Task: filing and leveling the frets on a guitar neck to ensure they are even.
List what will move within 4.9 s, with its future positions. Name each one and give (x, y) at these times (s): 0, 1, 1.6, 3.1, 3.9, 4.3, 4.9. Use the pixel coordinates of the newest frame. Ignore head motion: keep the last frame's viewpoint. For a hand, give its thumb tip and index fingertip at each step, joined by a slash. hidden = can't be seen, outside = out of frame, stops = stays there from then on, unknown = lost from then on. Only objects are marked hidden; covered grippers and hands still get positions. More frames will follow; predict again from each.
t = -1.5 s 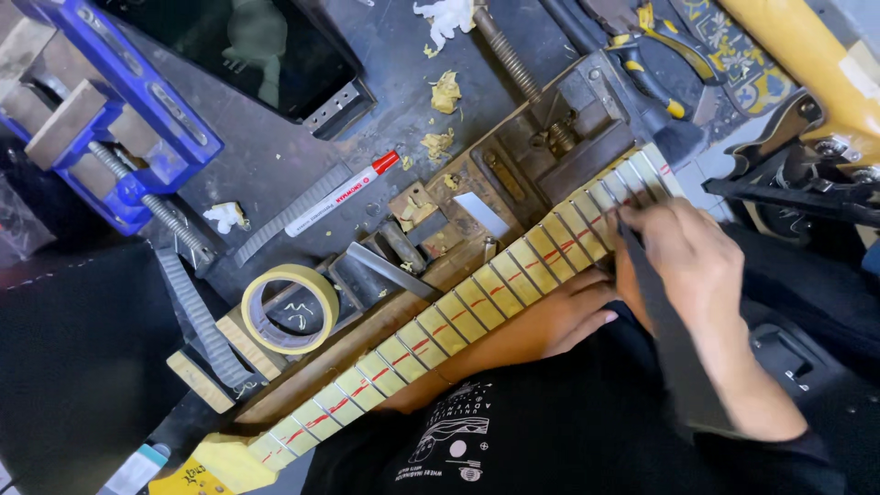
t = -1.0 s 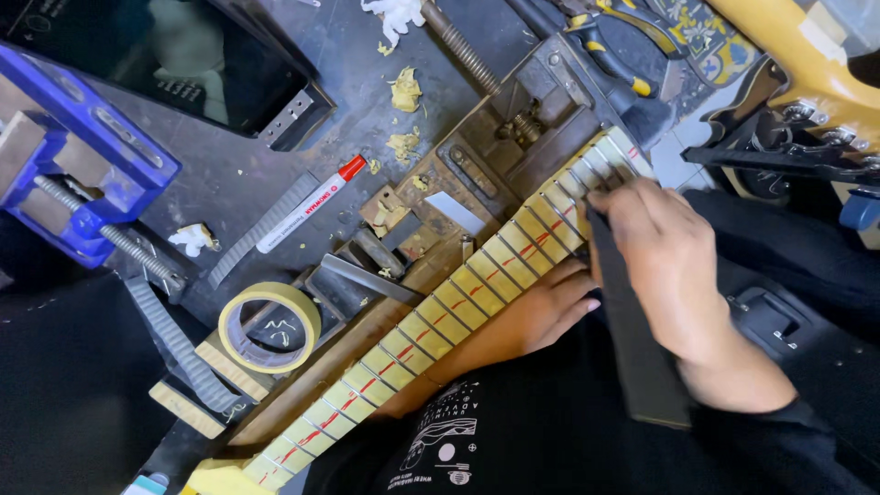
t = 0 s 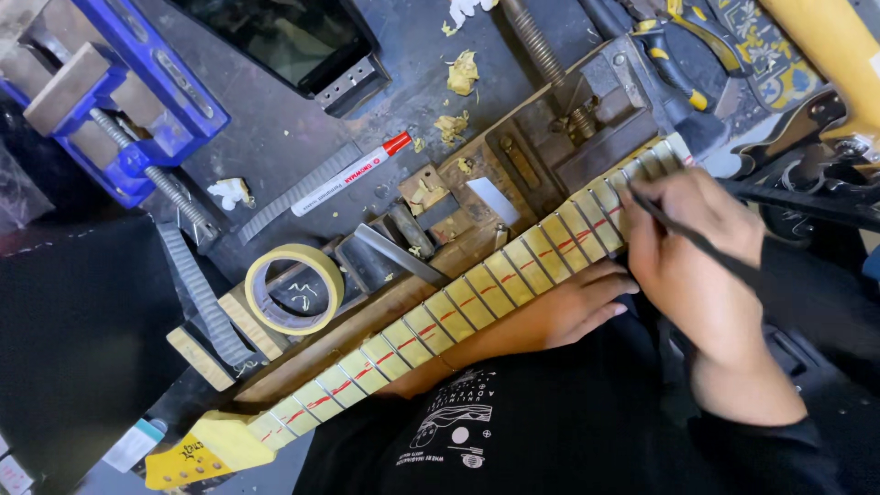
long dark gray sandpaper strip: (708, 247) (692, 291) (714, 210) (621, 186) (698, 286) (663, 255) (660, 263)
right hand: (635, 186)/(648, 203) (637, 200)/(644, 208) (619, 174)/(634, 193) (633, 192)/(626, 185) (655, 226)/(657, 233) (632, 205)/(644, 227) (640, 225)/(644, 224)

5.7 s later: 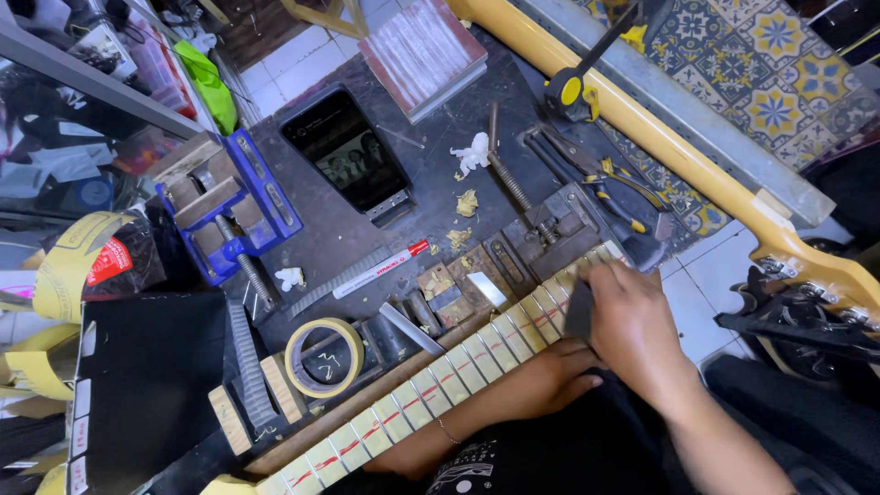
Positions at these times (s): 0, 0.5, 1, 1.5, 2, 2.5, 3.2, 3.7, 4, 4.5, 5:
long dark gray sandpaper strip: (579, 311) (691, 365) (753, 416) (797, 418) (794, 406) (778, 381) (717, 403) (675, 392) (686, 411) (655, 371) (656, 394)
left hand: (599, 379)/(612, 371) (602, 381)/(611, 370) (626, 394)/(623, 379) (642, 394)/(636, 394) (639, 383)/(629, 388) (627, 372)/(637, 350) (603, 372)/(606, 364) (605, 388)/(607, 384) (598, 381)/(601, 381) (600, 377)/(612, 363) (599, 377)/(618, 358)
right hand: (607, 302)/(589, 287) (617, 357)/(618, 357) (633, 384)/(625, 376) (642, 385)/(633, 374) (640, 370)/(636, 365) (637, 331)/(641, 333) (607, 297)/(608, 297) (588, 276)/(596, 285) (603, 294)/(610, 308) (582, 264)/(589, 282) (583, 285)/(592, 289)

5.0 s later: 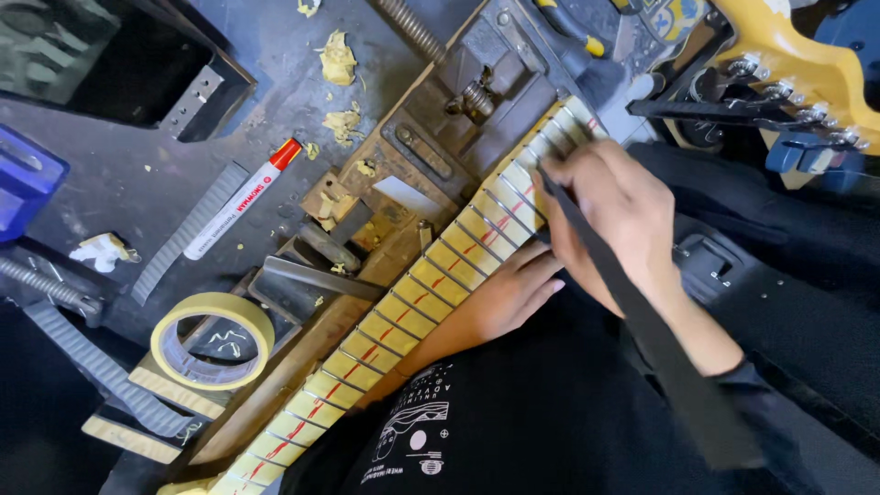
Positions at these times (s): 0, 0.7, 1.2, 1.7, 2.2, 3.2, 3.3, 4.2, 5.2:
long dark gray sandpaper strip: (646, 319) (721, 240) (717, 196) (719, 212) (708, 196) (700, 220) (710, 278) (730, 245) (722, 306)
left hand: (563, 282)/(583, 252) (565, 284)/(575, 258) (562, 281)/(577, 258) (563, 286)/(574, 264) (562, 284)/(572, 254) (560, 282)/(571, 253) (560, 283)/(574, 260) (559, 279)/(582, 253) (562, 284)/(568, 270)
right hand: (539, 178)/(551, 182) (583, 195)/(585, 191) (571, 177)/(576, 175) (577, 189)/(579, 191) (551, 164)/(558, 165) (546, 161)/(555, 162) (567, 189)/(572, 193) (591, 197)/(588, 188) (582, 198)/(577, 194)

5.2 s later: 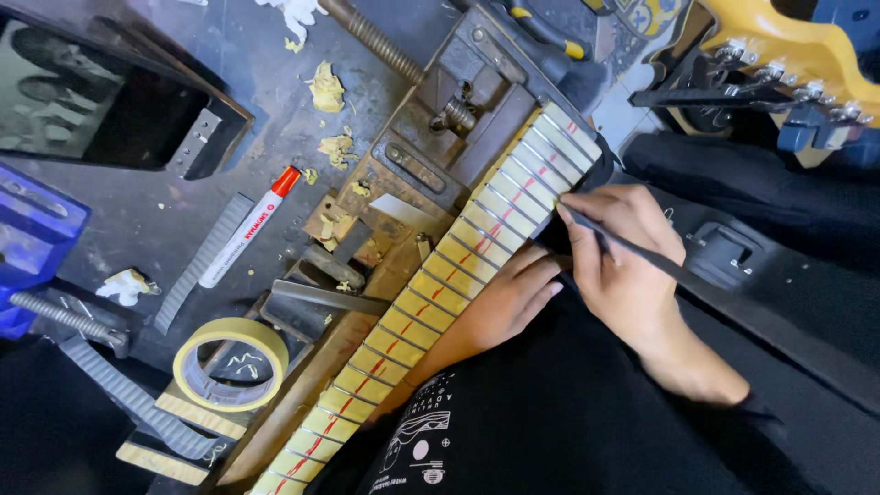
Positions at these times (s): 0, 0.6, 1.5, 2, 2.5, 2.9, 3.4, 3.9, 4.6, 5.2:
long dark gray sandpaper strip: (715, 297) (679, 307) (649, 213) (663, 249) (749, 236) (745, 252) (679, 237) (692, 285) (681, 240) (758, 212)
left hand: (560, 285)/(566, 271) (561, 286)/(560, 278) (562, 285)/(567, 273) (563, 288)/(572, 267) (561, 284)/(576, 256) (561, 287)/(583, 254) (553, 284)/(574, 257) (557, 284)/(569, 263) (560, 280)/(581, 254) outside
right hand: (567, 201)/(562, 198) (559, 193)/(561, 194) (547, 194)/(537, 178) (572, 219)/(569, 205) (592, 205)/(598, 212) (584, 187)/(588, 176) (549, 158)/(554, 165) (554, 185)/(552, 184) (575, 233)/(576, 231) (613, 227)/(613, 223)

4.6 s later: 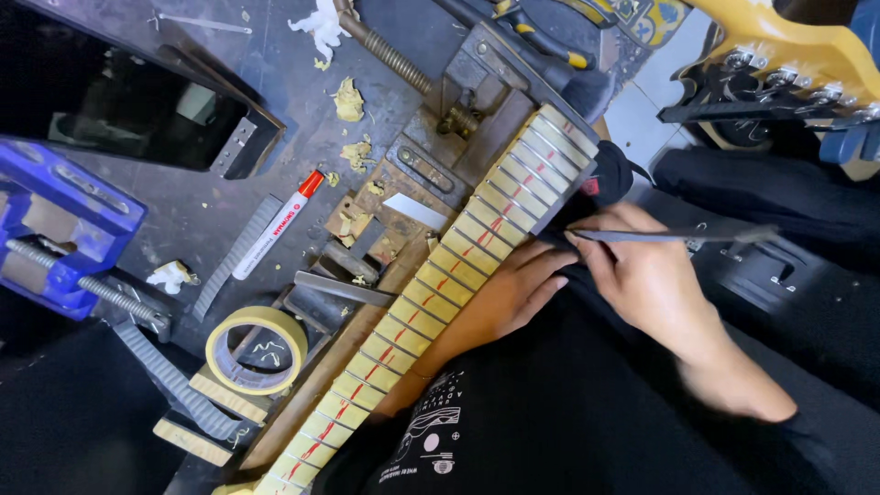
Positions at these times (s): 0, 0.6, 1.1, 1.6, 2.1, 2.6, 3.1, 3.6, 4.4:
long dark gray sandpaper strip: (674, 237) (748, 207) (733, 218) (706, 214) (740, 200) (742, 189) (724, 198) (709, 177) (687, 195)
left hand: (559, 277)/(579, 253) outside outside (514, 303)/(523, 301) (535, 310)/(540, 311) outside (742, 477)/(726, 473) (641, 412)/(648, 404) (559, 277)/(563, 256)
right hand: (572, 232)/(573, 230) (607, 224)/(607, 221) (596, 241)/(593, 238) (580, 235)/(582, 230) (587, 223)/(586, 222) (584, 219)/(584, 215) (574, 206)/(573, 204) (569, 199)/(570, 199) (563, 189)/(567, 193)

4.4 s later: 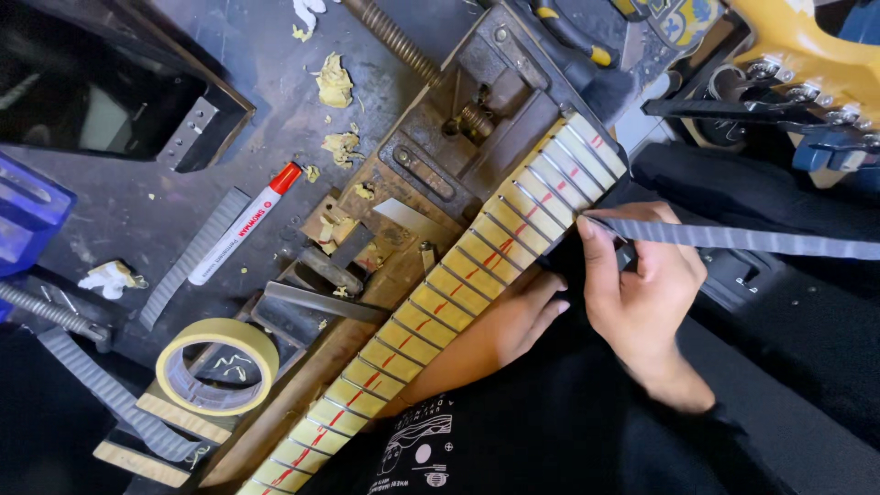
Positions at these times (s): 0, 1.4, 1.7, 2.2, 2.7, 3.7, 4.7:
long dark gray sandpaper strip: (729, 238) (735, 276) (731, 236) (725, 210) (723, 197) (716, 165) (701, 112)
left hand: (566, 304)/(569, 278) (567, 309)/(565, 296) stops
right hand: (585, 214)/(587, 218) (601, 234)/(601, 235) (582, 221)/(593, 228) (578, 216)/(597, 231) (574, 215)/(600, 240) (554, 193)/(622, 259) (534, 172)/(601, 237)

